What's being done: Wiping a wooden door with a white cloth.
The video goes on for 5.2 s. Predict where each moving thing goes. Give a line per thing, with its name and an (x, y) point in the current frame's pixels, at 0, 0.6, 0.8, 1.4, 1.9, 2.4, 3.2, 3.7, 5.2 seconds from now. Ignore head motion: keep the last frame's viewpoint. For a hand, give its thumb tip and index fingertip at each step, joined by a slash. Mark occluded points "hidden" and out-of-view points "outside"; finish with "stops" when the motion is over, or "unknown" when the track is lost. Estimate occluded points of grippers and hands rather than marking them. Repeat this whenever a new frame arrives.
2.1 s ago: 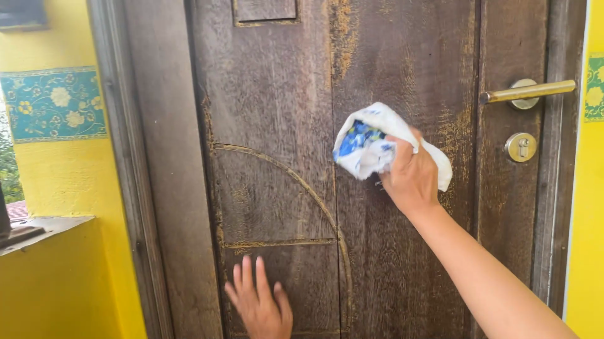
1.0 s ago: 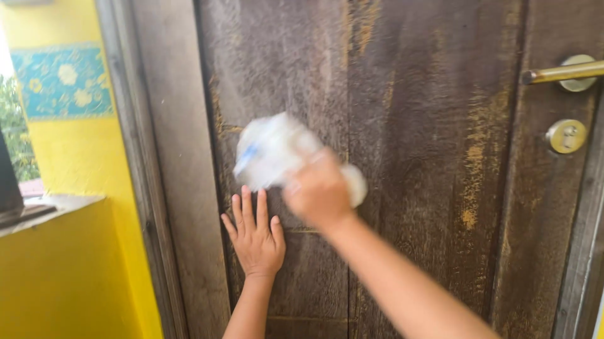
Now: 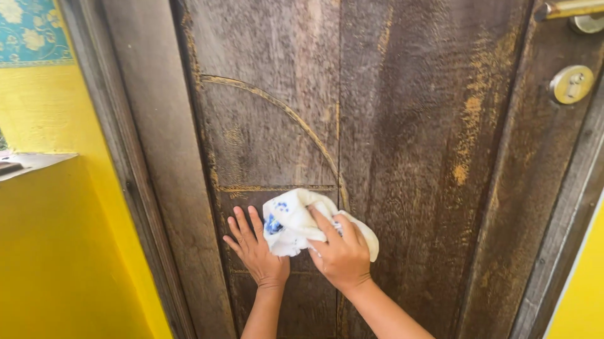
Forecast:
white cloth with blue floral print: (310, 222) (456, 189) (433, 203) (428, 210) (352, 305) (440, 147) (445, 168) (410, 295) (434, 217)
left hand: (276, 229)/(250, 207) (273, 245)/(255, 223) (274, 245)/(256, 223) (272, 247)/(254, 224) (276, 251)/(256, 229) (277, 233)/(257, 209) (271, 243)/(252, 221) (286, 250)/(265, 230) (293, 283)/(273, 260)
right hand: (314, 239)/(318, 236) (444, 211)/(463, 192) (429, 224)/(445, 202) (425, 235)/(438, 211) (354, 317)/(352, 310) (429, 181)/(446, 157) (442, 203)/(456, 181) (412, 302)/(403, 289) (424, 224)/(441, 205)

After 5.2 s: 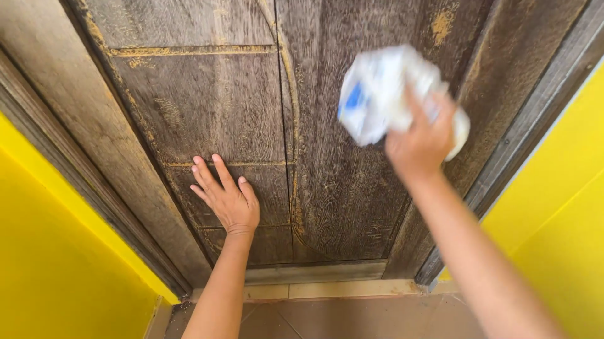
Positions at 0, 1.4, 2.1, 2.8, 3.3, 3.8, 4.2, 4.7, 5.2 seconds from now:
white cloth with blue floral print: (396, 99) (288, 170) (239, 188) outside (174, 118) (77, 32) (171, 188) outside (217, 169)
left hand: (240, 178)/(214, 155) (204, 196)/(192, 165) (186, 206)/(156, 176) (176, 214)/(150, 182) (173, 219)/(155, 183) (161, 231)/(146, 196) (163, 229)/(152, 211) (180, 201)/(168, 179) (223, 193)/(213, 179)
right hand: (384, 108)/(406, 83) (286, 176)/(268, 163) (239, 198)/(242, 194) outside (169, 129)/(136, 113) (79, 51)/(50, 27) (173, 209)/(181, 205) outside (230, 188)/(222, 171)

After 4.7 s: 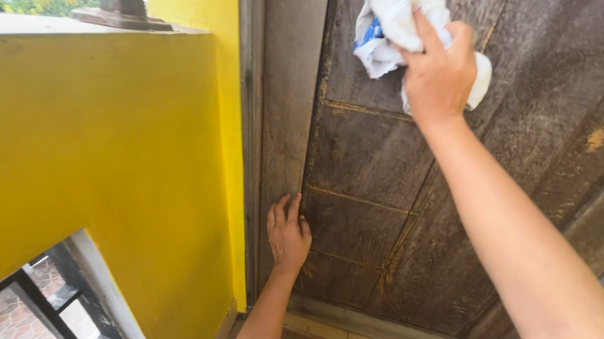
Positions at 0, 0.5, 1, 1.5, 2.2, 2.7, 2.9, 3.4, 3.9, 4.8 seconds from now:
white cloth with blue floral print: (411, 40) (341, 199) (388, 221) (404, 238) (409, 32) (504, 155) (490, 213) (588, 2) (492, 207) (478, 270)
left hand: (299, 217)/(297, 196) (335, 221)/(329, 206) (395, 237)/(379, 210) (424, 265)/(402, 219) (423, 63)/(406, 12) (503, 180)/(531, 155) (488, 220)/(530, 218) (593, 40)/outside (484, 224)/(533, 211) (472, 288)/(512, 275)
right hand: (404, 56)/(407, 26) (347, 218)/(345, 202) (409, 209)/(396, 199) (416, 224)/(405, 215) outside outside outside outside outside outside

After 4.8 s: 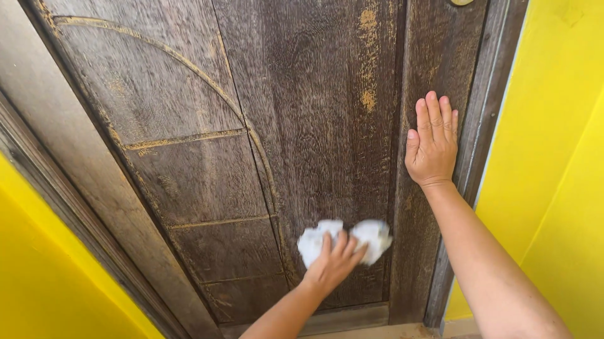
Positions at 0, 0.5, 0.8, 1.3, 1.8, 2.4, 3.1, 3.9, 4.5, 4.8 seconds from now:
white cloth with blue floral print: (343, 242) outside (333, 35) (345, 173) (353, 58) (346, 258) (344, 142) (342, 280) (297, 152) (310, 256)
left hand: (345, 260)/(367, 236) outside (335, 66)/(360, 24) (343, 192)/(369, 168) (353, 82)/(376, 45) (351, 272)/(368, 256) (346, 158)/(366, 135) (344, 295)/(358, 279) (296, 161)/(313, 146) (309, 269)/(325, 253)
right hand: (413, 128)/(420, 99) (417, 126)/(426, 97) (417, 127)/(426, 98) (418, 127)/(425, 99) (418, 130)/(426, 101) (416, 128)/(423, 99) (414, 133)/(423, 102) (415, 133)/(423, 101) (416, 135)/(429, 108) (416, 135)/(427, 108)

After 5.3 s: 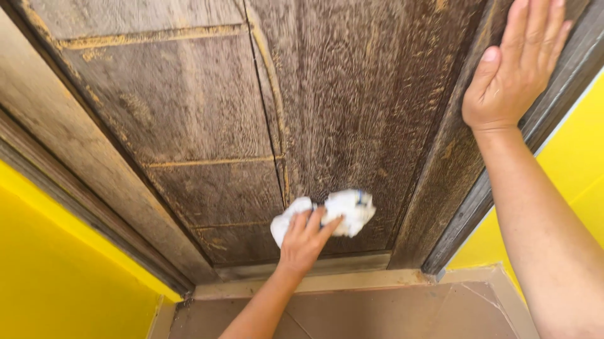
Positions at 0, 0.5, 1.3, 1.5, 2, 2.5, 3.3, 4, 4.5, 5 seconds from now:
white cloth with blue floral print: (324, 217) (329, 58) (358, 217) (370, 131) (379, 100) (362, 221) outside outside outside outside
left hand: (322, 230)/(339, 214) (323, 76)/(353, 37) (358, 228)/(375, 215) (361, 151)/(386, 134) (378, 118)/(403, 95) (367, 234)/(382, 219) outside outside outside outside
right hand: (494, 45)/outside (497, 44)/outside (491, 47)/outside (497, 44)/outside (491, 48)/(516, 6) (489, 46)/outside (503, 35)/outside (503, 32)/outside (497, 40)/outside (489, 45)/(513, 4)

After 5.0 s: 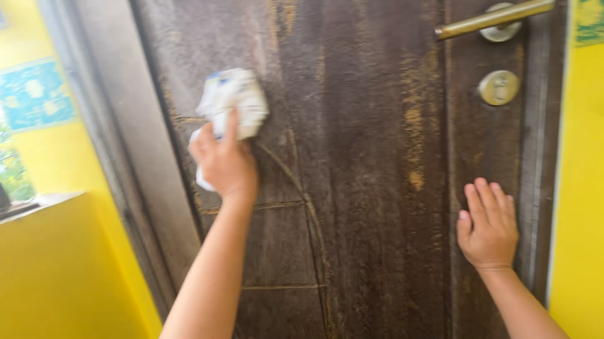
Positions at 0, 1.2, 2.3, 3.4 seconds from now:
white cloth with blue floral print: (229, 118) (329, 140) (419, 171) (283, 217)
left hand: (243, 144)/(240, 112) (329, 165)/(331, 134) (418, 200)/(419, 163) (298, 241)/(279, 214)

